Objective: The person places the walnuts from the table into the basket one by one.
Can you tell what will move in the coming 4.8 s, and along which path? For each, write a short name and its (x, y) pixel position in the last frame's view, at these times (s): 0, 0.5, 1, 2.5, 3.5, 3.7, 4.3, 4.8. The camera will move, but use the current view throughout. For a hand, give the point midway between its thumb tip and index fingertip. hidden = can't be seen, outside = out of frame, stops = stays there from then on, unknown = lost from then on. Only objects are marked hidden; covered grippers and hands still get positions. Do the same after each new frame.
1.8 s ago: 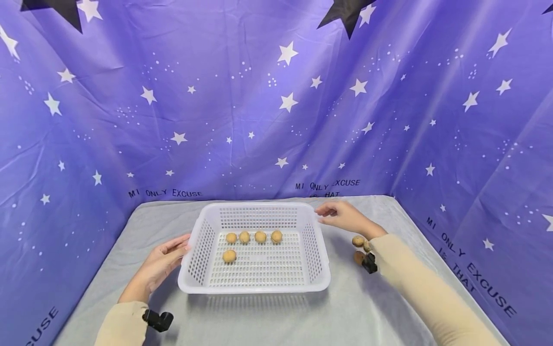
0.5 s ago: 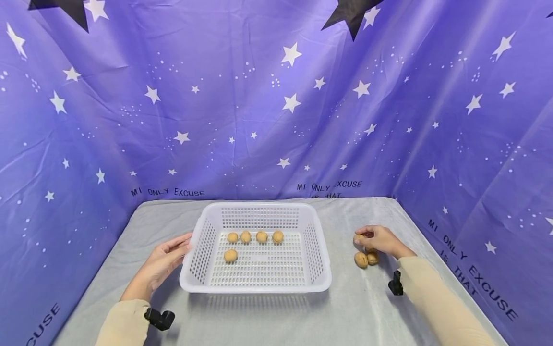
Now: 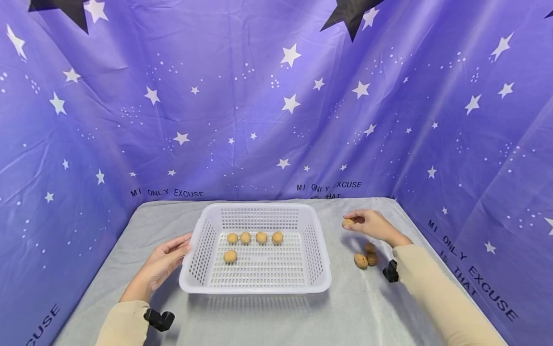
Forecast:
light brown walnut: (347, 224) (318, 210) (277, 221) (245, 256) stops
right hand: (349, 223) (318, 211) (278, 223) (246, 259) (271, 232) (283, 229) (329, 227) (361, 239)

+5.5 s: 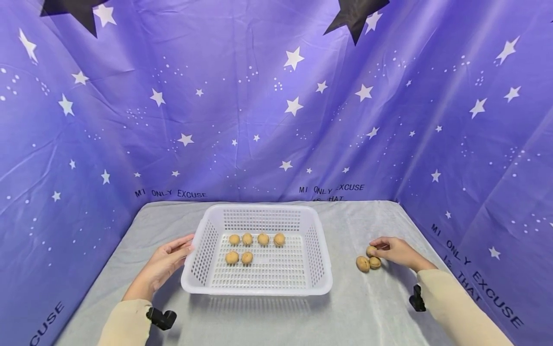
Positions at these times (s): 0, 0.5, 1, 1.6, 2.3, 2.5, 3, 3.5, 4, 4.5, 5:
light brown walnut: (372, 251) (372, 247) (361, 230) (320, 220) (275, 235) (269, 238) (263, 253) (261, 256) stops
right hand: (375, 250) (375, 245) (365, 229) (322, 221) (277, 237) (270, 241) (265, 256) (263, 259) (263, 254) (275, 232) (312, 226)

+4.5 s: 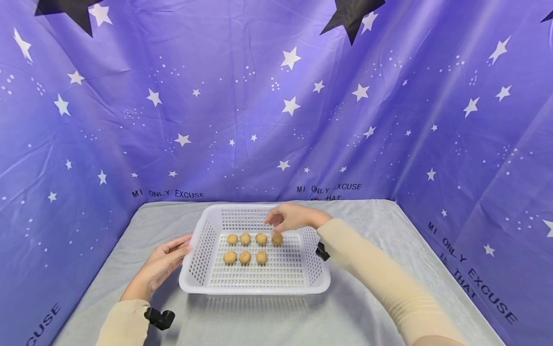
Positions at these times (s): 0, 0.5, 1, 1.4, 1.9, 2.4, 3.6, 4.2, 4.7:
large brown walnut: (360, 261) (360, 261) (360, 261) (360, 261) (359, 260) (358, 254) (303, 224) (279, 240) (274, 252)
right hand: (273, 231) (310, 225) (351, 237) (361, 258) (362, 262) (361, 255) (303, 225) (279, 241) (275, 253)

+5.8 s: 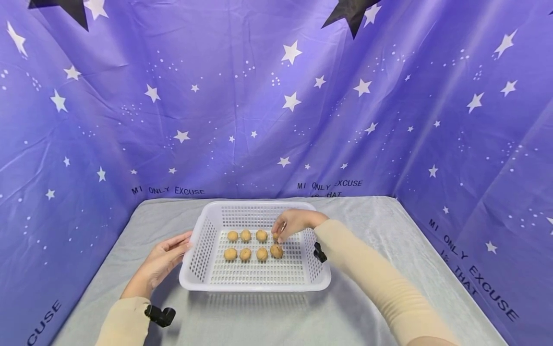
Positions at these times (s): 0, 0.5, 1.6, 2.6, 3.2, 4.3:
light brown walnut: (370, 256) (370, 256) (370, 256) (358, 236) (316, 219) (263, 266)
right hand: (280, 240) (298, 227) (369, 252) (360, 237) (318, 222) (265, 268)

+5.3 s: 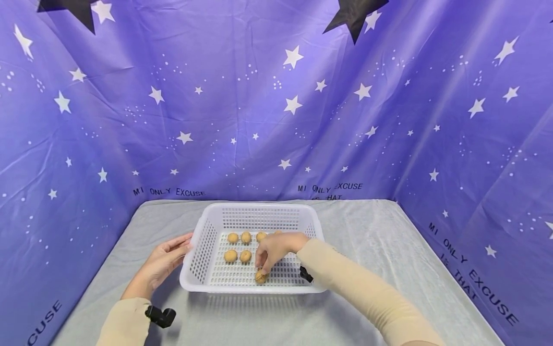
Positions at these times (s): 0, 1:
right hand: (263, 273) (308, 237)

